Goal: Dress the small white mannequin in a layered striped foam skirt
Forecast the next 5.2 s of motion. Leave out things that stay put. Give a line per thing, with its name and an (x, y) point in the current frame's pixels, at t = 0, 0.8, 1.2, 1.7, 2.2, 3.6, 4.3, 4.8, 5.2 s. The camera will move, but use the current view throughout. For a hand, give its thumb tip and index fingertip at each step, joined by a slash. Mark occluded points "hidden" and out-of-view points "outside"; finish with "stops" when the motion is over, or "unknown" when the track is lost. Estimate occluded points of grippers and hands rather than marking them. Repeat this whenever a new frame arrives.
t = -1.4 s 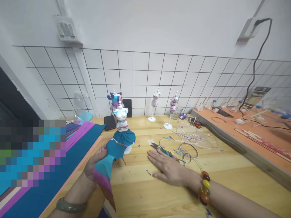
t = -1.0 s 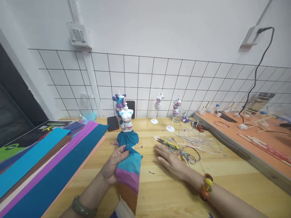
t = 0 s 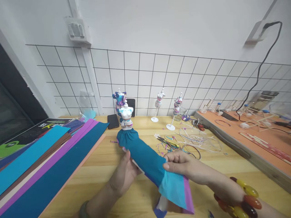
layered multicolor striped sheets: (164, 179) (159, 185) (159, 186) (160, 187) (161, 189) (160, 190) (156, 188) (148, 178) (148, 178)
left hand: (131, 149)/(143, 144) (126, 174)/(131, 160) (146, 180)/(148, 168) (151, 175)/(151, 177) (150, 173)/(151, 175) (150, 173)/(152, 179) (146, 172)/(147, 177) (143, 165)/(138, 171) (143, 166)/(140, 171)
right hand: (163, 165)/(169, 172) (153, 171)/(154, 175) (153, 168)/(155, 176) (155, 170)/(156, 179) (154, 173)/(155, 178) (156, 174)/(153, 177) (160, 181)/(156, 179) (172, 152)/(168, 152) (192, 146)/(187, 145)

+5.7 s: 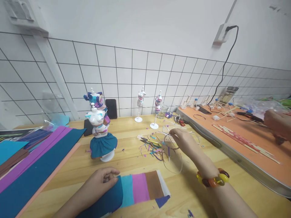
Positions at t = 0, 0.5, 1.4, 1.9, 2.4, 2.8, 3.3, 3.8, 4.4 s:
yellow and black thread snips: (151, 142) (152, 147) (147, 161) (140, 155) (138, 149) (138, 146) (127, 147) stops
thin tape roll ring: (172, 142) (174, 133) (163, 143) (170, 136) (177, 131) (182, 130) (168, 139) (163, 151) (160, 157)
long narrow white strip: (175, 170) (166, 155) (149, 187) (131, 180) (153, 127) (176, 131) (170, 139) (154, 152) (133, 167)
tangle of colorful scrap strips: (158, 150) (156, 150) (147, 152) (144, 152) (144, 146) (141, 145) (133, 147) stops
left hand: (119, 176)/(120, 174) (120, 173)/(123, 168) (147, 150)/(151, 157) (143, 137)/(142, 147) (139, 124)/(141, 125) (138, 120)/(133, 117) (161, 140)/(163, 141) (144, 160)/(140, 168) (130, 169)/(131, 161)
right hand: (172, 134)/(169, 135) (179, 128)/(176, 127) (167, 135)/(166, 133) (174, 127)/(173, 125) (182, 124)/(182, 123) (187, 124)/(187, 122) (171, 130)/(168, 128) (160, 139)/(158, 138) (154, 144)/(154, 144)

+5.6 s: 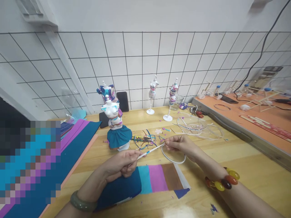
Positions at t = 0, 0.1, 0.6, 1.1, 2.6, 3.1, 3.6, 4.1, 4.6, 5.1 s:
thin tape roll ring: (174, 152) (171, 152) (169, 154) (170, 154) (157, 152) (157, 152) (164, 156) (152, 141) stops
long narrow white strip: (146, 153) (146, 153) (145, 157) (140, 164) (143, 168) (140, 178) (139, 168) (138, 173) (137, 177) (137, 177)
left hand: (140, 155)/(145, 158) (139, 153)/(146, 157) (141, 153)/(145, 159) (144, 153)/(144, 167) (149, 158)/(151, 163) (155, 163)/(152, 161) (148, 159)/(147, 156) (149, 162)/(146, 158) (148, 164)/(146, 159) (148, 165)/(145, 159)
right hand: (165, 143)/(165, 145) (164, 143)/(164, 146) (165, 146)/(162, 148) (148, 169)/(142, 162) (153, 150)/(154, 154) (152, 150)/(152, 153) (155, 145)/(152, 146) (150, 139)/(147, 142) (136, 131)/(137, 129) (129, 135)/(130, 134)

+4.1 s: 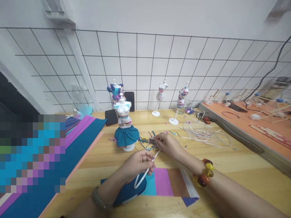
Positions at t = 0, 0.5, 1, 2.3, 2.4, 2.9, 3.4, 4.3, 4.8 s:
yellow and black thread snips: (148, 140) hidden hidden (191, 160) (187, 163) (182, 155) (169, 165) (163, 165) (163, 165)
left hand: (157, 164)/(153, 159) (157, 166)/(153, 160) (156, 167)/(152, 161) (156, 164)/(153, 156) (156, 163)/(153, 156) (157, 163)/(154, 154) stops
right hand: (157, 141)/(154, 143) (142, 132)/(143, 130) (135, 135)/(135, 134) (199, 167)/(193, 163) (196, 167)/(187, 160) (188, 160)/(180, 157) (168, 167)/(165, 169) (163, 166)/(162, 173) (163, 167)/(161, 172)

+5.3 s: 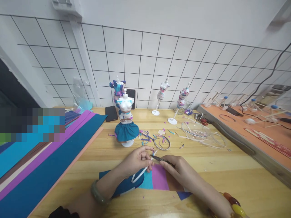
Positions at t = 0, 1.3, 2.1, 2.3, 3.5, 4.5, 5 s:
yellow and black thread snips: (161, 160) (156, 166) (187, 154) hidden hidden (195, 160) (195, 160)
long narrow white strip: (143, 171) (144, 173) (144, 171) (144, 171) (153, 172) stops
tangle of colorful scrap strips: (146, 137) (146, 137) (146, 137) (146, 137) (146, 136) (151, 132) (152, 128)
left hand: (156, 162)/(155, 151) (155, 158)/(152, 145) (152, 155)/(149, 141) (154, 156)/(153, 142) (157, 164)/(159, 157) stops
right hand: (161, 162)/(162, 170) (158, 173)/(157, 161) (187, 156)/(186, 152) (175, 152)/(170, 148) (144, 131)/(146, 136) (151, 125)/(151, 123) (152, 125)/(152, 123)

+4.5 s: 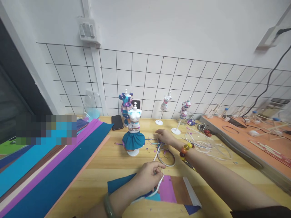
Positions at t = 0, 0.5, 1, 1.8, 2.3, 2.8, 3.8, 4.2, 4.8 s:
long narrow white strip: (160, 182) (160, 181) (156, 153) (154, 161) (155, 154) (156, 148) (160, 153) (159, 156) (157, 157)
tangle of colorful scrap strips: (156, 142) (157, 137) (159, 139) (160, 152) (164, 136) (170, 136) (177, 139) (178, 142) (179, 143)
left hand: (163, 174)/(166, 168) (163, 174)/(166, 166) (158, 162)/(161, 156) (152, 165)/(156, 160) (152, 165)/(155, 163) (149, 159)/(153, 157) (152, 163)/(156, 166) (146, 166)/(145, 174) (142, 165)/(141, 175)
right hand: (156, 135)/(156, 133) (157, 134)/(156, 132) (162, 139)/(164, 143) (163, 160)/(160, 154) (166, 138)/(166, 136) (174, 133)/(173, 131) (182, 128)/(180, 125) (182, 136)/(176, 133) (172, 140)/(171, 138)

